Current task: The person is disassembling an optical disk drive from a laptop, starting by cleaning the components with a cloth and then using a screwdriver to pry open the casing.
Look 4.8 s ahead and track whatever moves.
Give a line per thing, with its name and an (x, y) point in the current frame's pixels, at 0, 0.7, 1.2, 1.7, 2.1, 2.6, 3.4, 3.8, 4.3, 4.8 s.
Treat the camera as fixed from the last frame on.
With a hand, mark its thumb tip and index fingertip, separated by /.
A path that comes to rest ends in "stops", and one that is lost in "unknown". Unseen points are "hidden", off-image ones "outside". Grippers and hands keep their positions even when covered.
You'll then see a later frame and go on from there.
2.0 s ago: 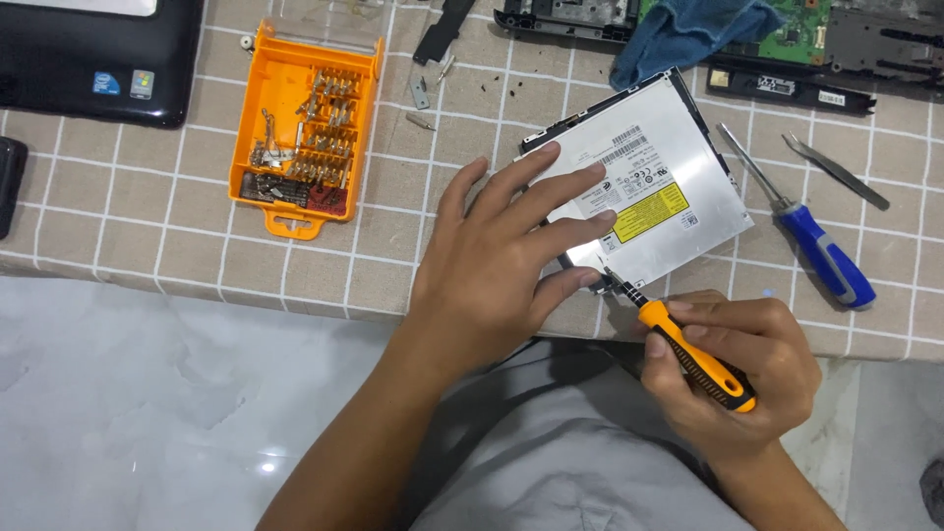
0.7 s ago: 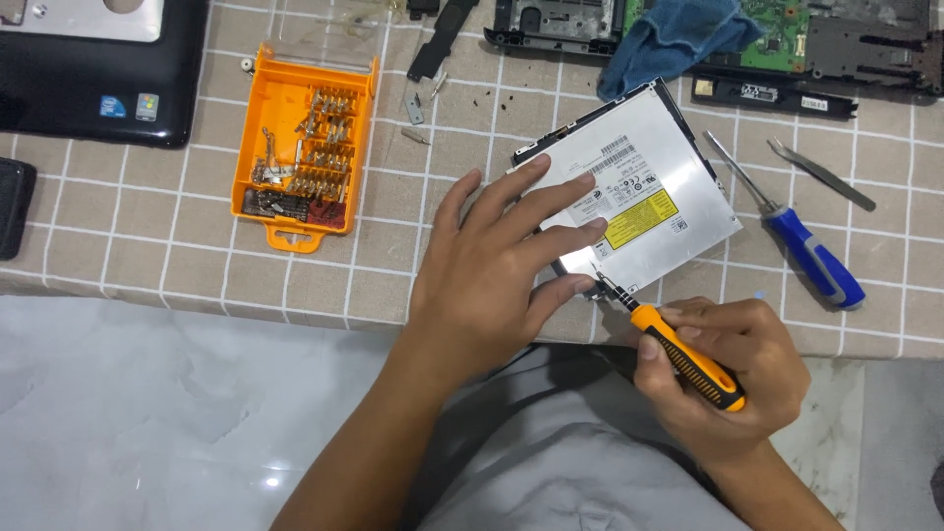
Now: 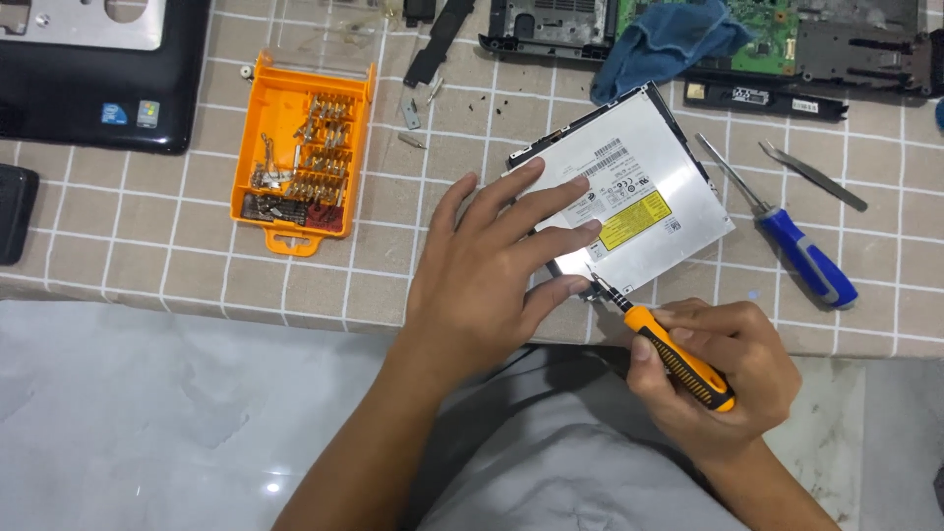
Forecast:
orange and black screwdriver: (668, 350) (671, 348) (667, 345) (656, 335) (668, 346) (664, 342) (662, 339) (670, 341) (666, 333) (671, 342)

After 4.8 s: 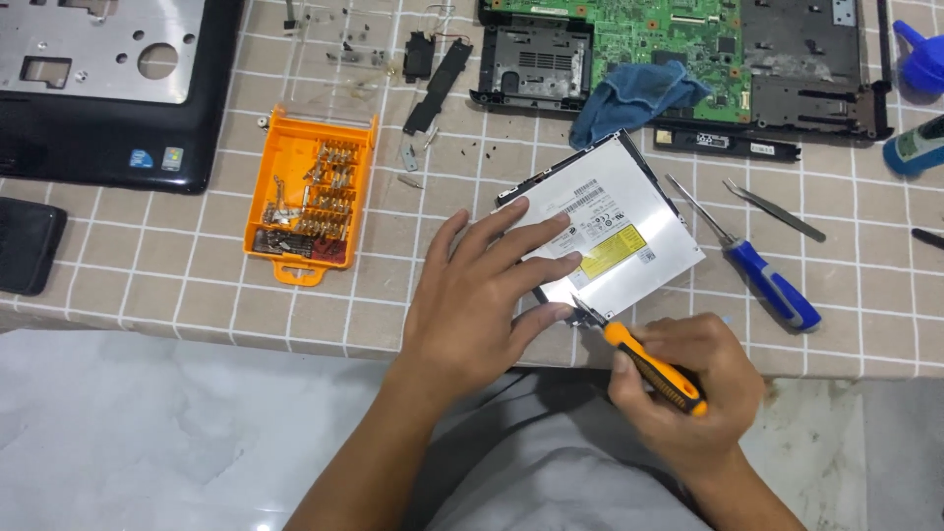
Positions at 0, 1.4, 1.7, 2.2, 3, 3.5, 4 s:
orange and black screwdriver: (646, 361) (675, 359) (721, 342) (697, 317) (669, 293) stops
left hand: (564, 309)/(574, 264) (566, 311)/(573, 273) (562, 311)/(561, 303) (563, 311)/(558, 302) (562, 315)/(562, 253) stops
right hand: (619, 348)/(653, 351) (648, 342)/(681, 340) (691, 328)/(731, 332) (668, 321)/(721, 297) (646, 296)/(698, 270) stops

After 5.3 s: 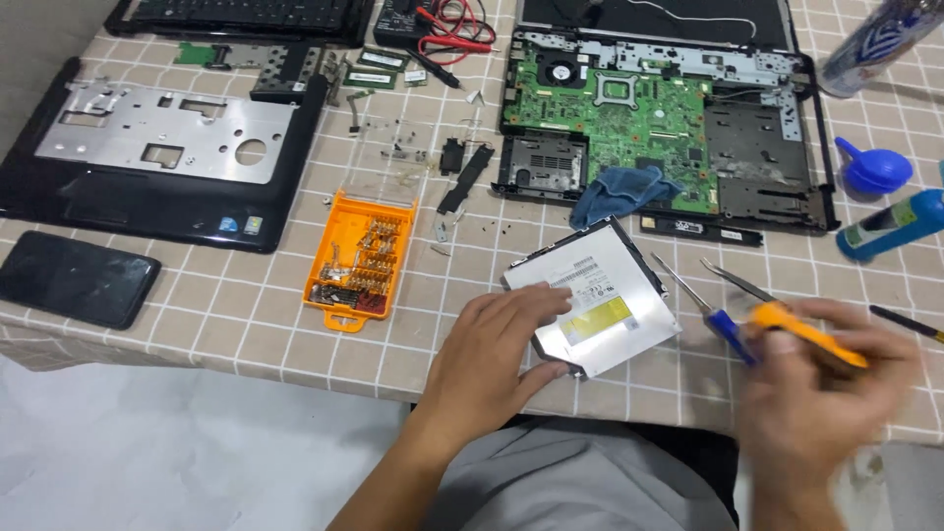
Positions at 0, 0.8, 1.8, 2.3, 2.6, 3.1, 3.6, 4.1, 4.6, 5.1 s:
orange and black screwdriver: (797, 329) hidden (896, 336) stops
silver drive cover with yellow label: (592, 298) (553, 262) (578, 290) (551, 286) (457, 250) (502, 229) (616, 266) (802, 254) (589, 309) (566, 303)
optical drive body: (586, 298) (650, 312) (650, 312) (650, 312) (650, 312) (650, 312) (650, 312) (602, 289) (522, 318) (507, 312)
blue cloth: (622, 192) (622, 192) (622, 192) (625, 193) (830, 246) (825, 315) stops
left hand: (561, 369)/(565, 307) (510, 331)/(493, 258) (499, 292)/(488, 295) (510, 306)/(478, 257) (421, 267)/(413, 236) (472, 276)/(450, 257) (534, 320)/(556, 287) (590, 380)/(543, 243) (535, 400)/(512, 235) (535, 389)/(508, 235)

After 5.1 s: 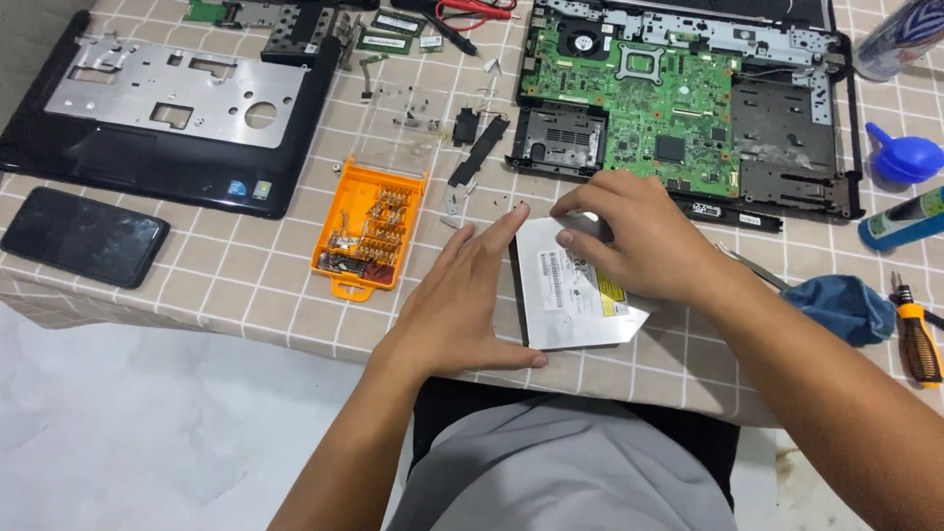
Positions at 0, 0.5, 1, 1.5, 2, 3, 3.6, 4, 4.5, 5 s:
silver drive cover with yellow label: (578, 285) (579, 285) (577, 287) (572, 287) (577, 287) (593, 266) (634, 257) (639, 258) (631, 267) (617, 267)
optical drive body: (519, 291) (571, 289) (568, 291) (564, 292) (569, 292) (566, 258) (613, 257) (612, 258) (609, 303) (611, 314)
left hand: (542, 369)/(523, 212) (550, 371)/(532, 216) (547, 372)/(531, 216) (546, 373)/(531, 217) (547, 368)/(534, 221) (591, 353)/(528, 191) (651, 336)/(568, 168) (644, 291)/(583, 192) (609, 269)/(589, 245) (585, 272)/(583, 260)
right hand: (561, 238)/(556, 218) (599, 356)/(547, 238) (604, 359)/(545, 258) (604, 362)/(543, 265) (607, 360)/(543, 266) (609, 375)/(575, 218) (650, 388)/(617, 216) (624, 331)/(605, 229) (644, 297)/(639, 263) (673, 307)/(679, 280)

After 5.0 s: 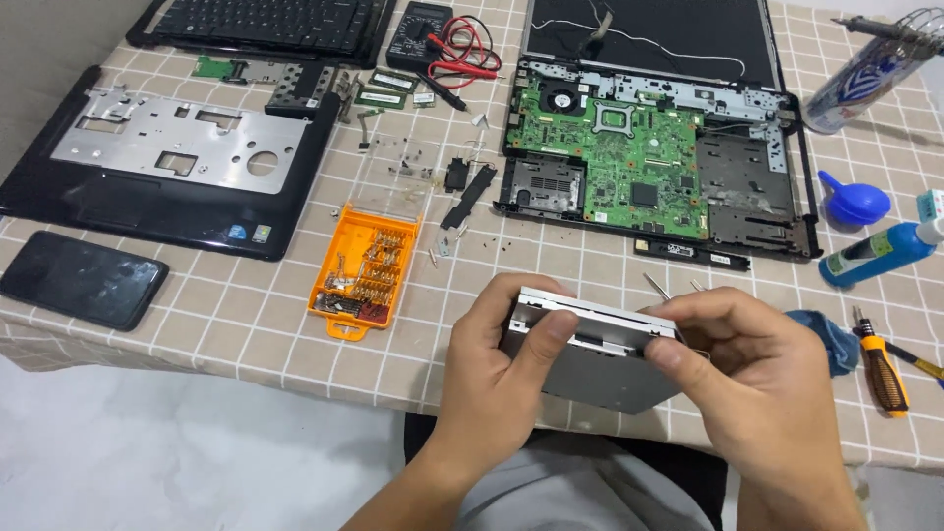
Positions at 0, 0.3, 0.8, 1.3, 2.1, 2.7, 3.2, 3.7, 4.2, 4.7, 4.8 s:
silver drive cover with yellow label: (597, 307) (599, 315) (589, 353) (597, 356) (600, 337) (658, 339) (670, 358) (659, 367) (625, 356) (612, 361) (614, 362)
optical drive body: (593, 351) (594, 355) (591, 369) (596, 403) (622, 389) (679, 367) (684, 385) (680, 404) (632, 381) (612, 378) (614, 378)
left hand: (568, 313)/(566, 301) (567, 323)/(567, 315) (541, 342)/(550, 349) (561, 384)/(535, 340) (518, 311)/(558, 306) (502, 324)/(483, 252) (608, 390)/(623, 353) (607, 417)/(617, 365) (563, 378)/(573, 342) (584, 370)/(595, 347) (575, 364)/(600, 351)
right hand: (651, 343)/(655, 317) (652, 349)/(662, 322) (629, 381)/(636, 354) (648, 418)/(676, 398) (678, 385)/(697, 308) (749, 396)/(775, 359) (749, 409)/(754, 369) (728, 447)/(728, 388) (720, 406)/(706, 367) (640, 390)/(636, 358) (644, 392)/(637, 359)

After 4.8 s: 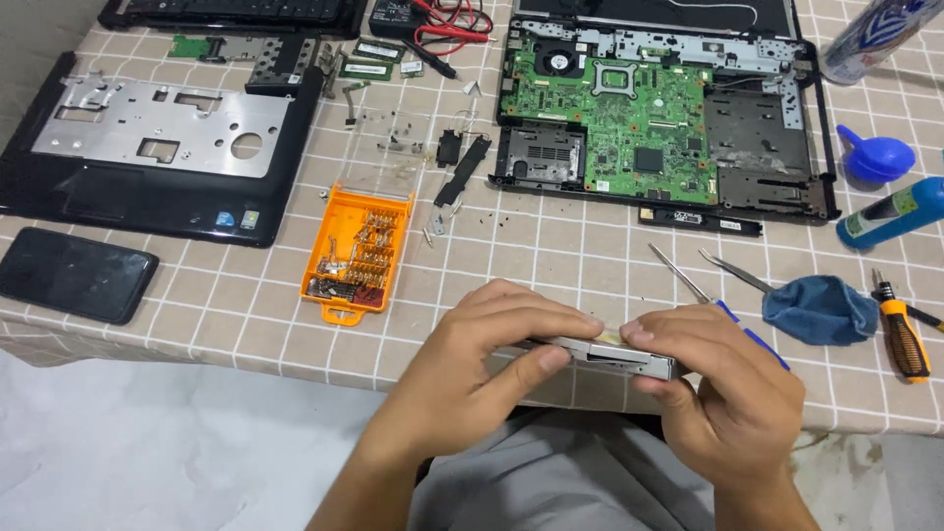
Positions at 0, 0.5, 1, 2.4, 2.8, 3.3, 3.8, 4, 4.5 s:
silver drive cover with yellow label: (612, 345) (613, 357) (628, 337) (642, 347) (637, 351) (644, 355) (651, 349) (666, 320) (644, 300)
optical drive body: (612, 361) (614, 371) (628, 348) (609, 364) (611, 367) (615, 371) (622, 365) (636, 352) (620, 335)
left hand: (569, 349)/(597, 333) (588, 368)/(614, 348) (627, 356)/(634, 329) (650, 454)/(567, 256) (652, 455)/(566, 262) (655, 453)/(569, 265) (664, 442)/(577, 261) (672, 441)/(586, 253) (651, 416)/(569, 239)
right hand: (644, 375)/(637, 340) (660, 388)/(643, 352) (683, 353)/(670, 331) (685, 429)/(630, 310) (687, 430)/(617, 315) (694, 434)/(620, 316) (708, 418)/(614, 320) (724, 377)/(623, 333) (657, 369)/(662, 322)

